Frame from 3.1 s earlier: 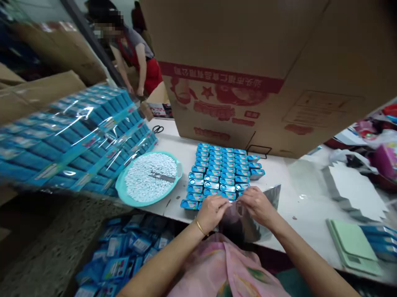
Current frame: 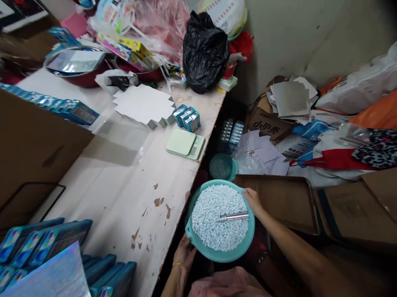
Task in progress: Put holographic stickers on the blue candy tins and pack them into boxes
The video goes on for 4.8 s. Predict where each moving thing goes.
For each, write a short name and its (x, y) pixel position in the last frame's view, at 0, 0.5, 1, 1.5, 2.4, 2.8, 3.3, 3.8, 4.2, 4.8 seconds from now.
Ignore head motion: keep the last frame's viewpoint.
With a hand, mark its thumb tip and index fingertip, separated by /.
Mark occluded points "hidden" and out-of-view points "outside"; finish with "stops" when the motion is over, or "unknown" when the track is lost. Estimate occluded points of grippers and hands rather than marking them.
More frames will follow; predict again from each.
holographic sticker sheet: (50, 279) (50, 279) (50, 279) outside outside outside outside outside outside outside
teal basket of candies with metal scoop: (220, 219) (197, 200) (211, 198) stops
left hand: (191, 236)/(189, 229) (183, 230)/(181, 224) outside outside outside outside unknown
right hand: (242, 190)/(240, 192) (203, 165)/(202, 165) (144, 266)/(138, 268) outside outside outside outside outside outside outside

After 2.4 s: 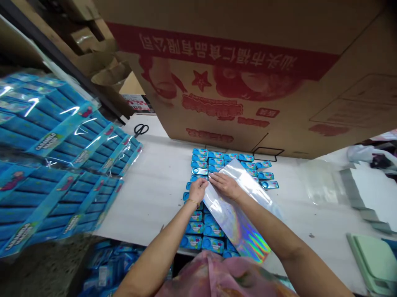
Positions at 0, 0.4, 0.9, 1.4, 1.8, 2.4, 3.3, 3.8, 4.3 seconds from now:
holographic sticker strip: hidden (216, 179) (201, 168) (194, 150) (193, 150) (200, 150) stops
holographic sticker strip: hidden hidden hidden hidden hidden hidden hidden (216, 174) (200, 169)
left hand: (207, 182)/(208, 184) (210, 181)/(210, 183) (194, 169)/(193, 168) (188, 149)/(184, 146) (189, 150)/(186, 147) (208, 176)/(206, 174) (209, 179)/(209, 179) (209, 179)/(209, 179) (193, 167)/(195, 166)
right hand: (215, 185)/(208, 180) (222, 184)/(220, 185) (205, 166)/(208, 168) (200, 149)/(200, 152) (200, 149)/(200, 152) (216, 172)/(213, 169) (217, 175)/(215, 171) (222, 180)/(222, 182) (207, 167)/(207, 171)

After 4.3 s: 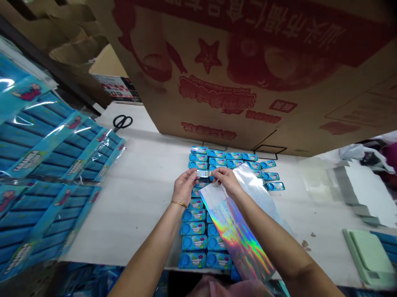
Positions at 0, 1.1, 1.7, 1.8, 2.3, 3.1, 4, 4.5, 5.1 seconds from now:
holographic sticker strip: (203, 173) (198, 156) stops
holographic sticker strip: hidden hidden hidden hidden hidden hidden (226, 179) (221, 183) (199, 175)
left hand: (195, 172)/(196, 169) (185, 162)/(189, 156) (222, 186)/(219, 181) (222, 185)/(219, 180) (220, 181)/(220, 182) (220, 181)/(220, 181) (220, 180)/(219, 181) (210, 179)/(211, 177) (190, 174)/(185, 171)
right hand: (211, 171)/(211, 174) (205, 162)/(199, 159) (227, 183)/(221, 178) (230, 184)/(224, 180) (229, 183)/(223, 179) (231, 184)/(227, 180) (236, 188)/(233, 187) (232, 179)/(232, 181) (206, 173)/(208, 177)

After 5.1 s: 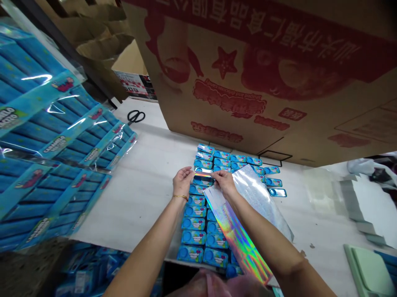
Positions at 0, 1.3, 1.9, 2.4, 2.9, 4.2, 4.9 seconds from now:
holographic sticker sheet: (245, 221) (245, 221) (248, 219) (253, 221) stops
holographic sticker strip: (203, 174) (206, 163) stops
holographic sticker strip: hidden hidden hidden (238, 182) (201, 180) (201, 171) (203, 171)
left hand: (196, 172)/(191, 168) (206, 168)/(208, 165) (229, 177)/(228, 179) (224, 172)/(229, 175) (199, 184)/(194, 176) (190, 174)/(194, 169) (231, 181)/(229, 180)
right hand: (211, 172)/(212, 176) (232, 169)/(226, 165) (237, 184)/(230, 179) (248, 179)/(245, 181) (209, 177)/(209, 180) (215, 179)/(210, 172) (243, 184)/(240, 182)

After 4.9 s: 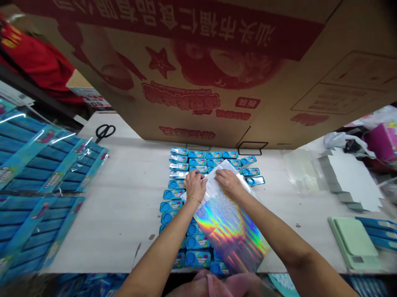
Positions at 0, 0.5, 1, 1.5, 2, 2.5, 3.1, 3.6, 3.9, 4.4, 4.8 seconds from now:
holographic sticker strip: hidden (201, 185) (168, 190) (174, 184) (177, 184) stops
holographic sticker strip: hidden hidden hidden hidden hidden hidden hidden (225, 172) (218, 179) (171, 208) (169, 199)
left hand: (206, 179)/(205, 178) (192, 187)/(193, 180) (160, 191)/(160, 189) (168, 184)/(168, 182) (186, 183)/(188, 178) (214, 179)/(211, 174) (218, 173)/(218, 174) (218, 171)/(218, 172) (207, 175)/(212, 173) (161, 209)/(163, 208) (160, 199)/(162, 198)
right hand: (218, 180)/(216, 179) (208, 182)/(208, 185) (174, 187)/(174, 192) (180, 183)/(182, 181) (209, 178)/(204, 171) (223, 177)/(219, 173) (220, 172)/(220, 171) (233, 175)/(230, 176) (228, 178)/(228, 181) (179, 207)/(179, 210) (176, 198)/(176, 201)

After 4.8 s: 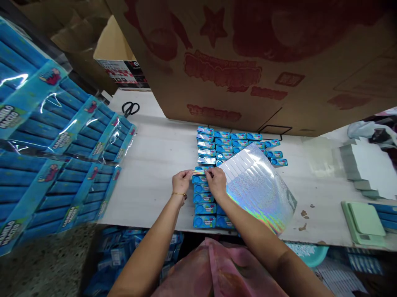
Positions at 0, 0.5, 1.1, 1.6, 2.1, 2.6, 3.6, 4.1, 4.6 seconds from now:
holographic sticker strip: hidden hidden hidden (245, 151) (236, 170) (195, 181) (199, 178) stops
left hand: (193, 171)/(192, 171) (193, 172)/(196, 170) (243, 155)/(240, 150) (243, 151)/(242, 152) (234, 169)/(232, 167) (189, 182)/(186, 177) (231, 161)/(230, 156) (246, 149)/(245, 150) (246, 148)/(245, 149)
right hand: (207, 171)/(206, 174) (209, 172)/(205, 167) (254, 149)/(248, 144) (257, 154)/(253, 154) (252, 169)/(249, 172) (206, 180)/(203, 182) (251, 165)/(244, 160) (254, 148)/(248, 143) (265, 153)/(261, 154)

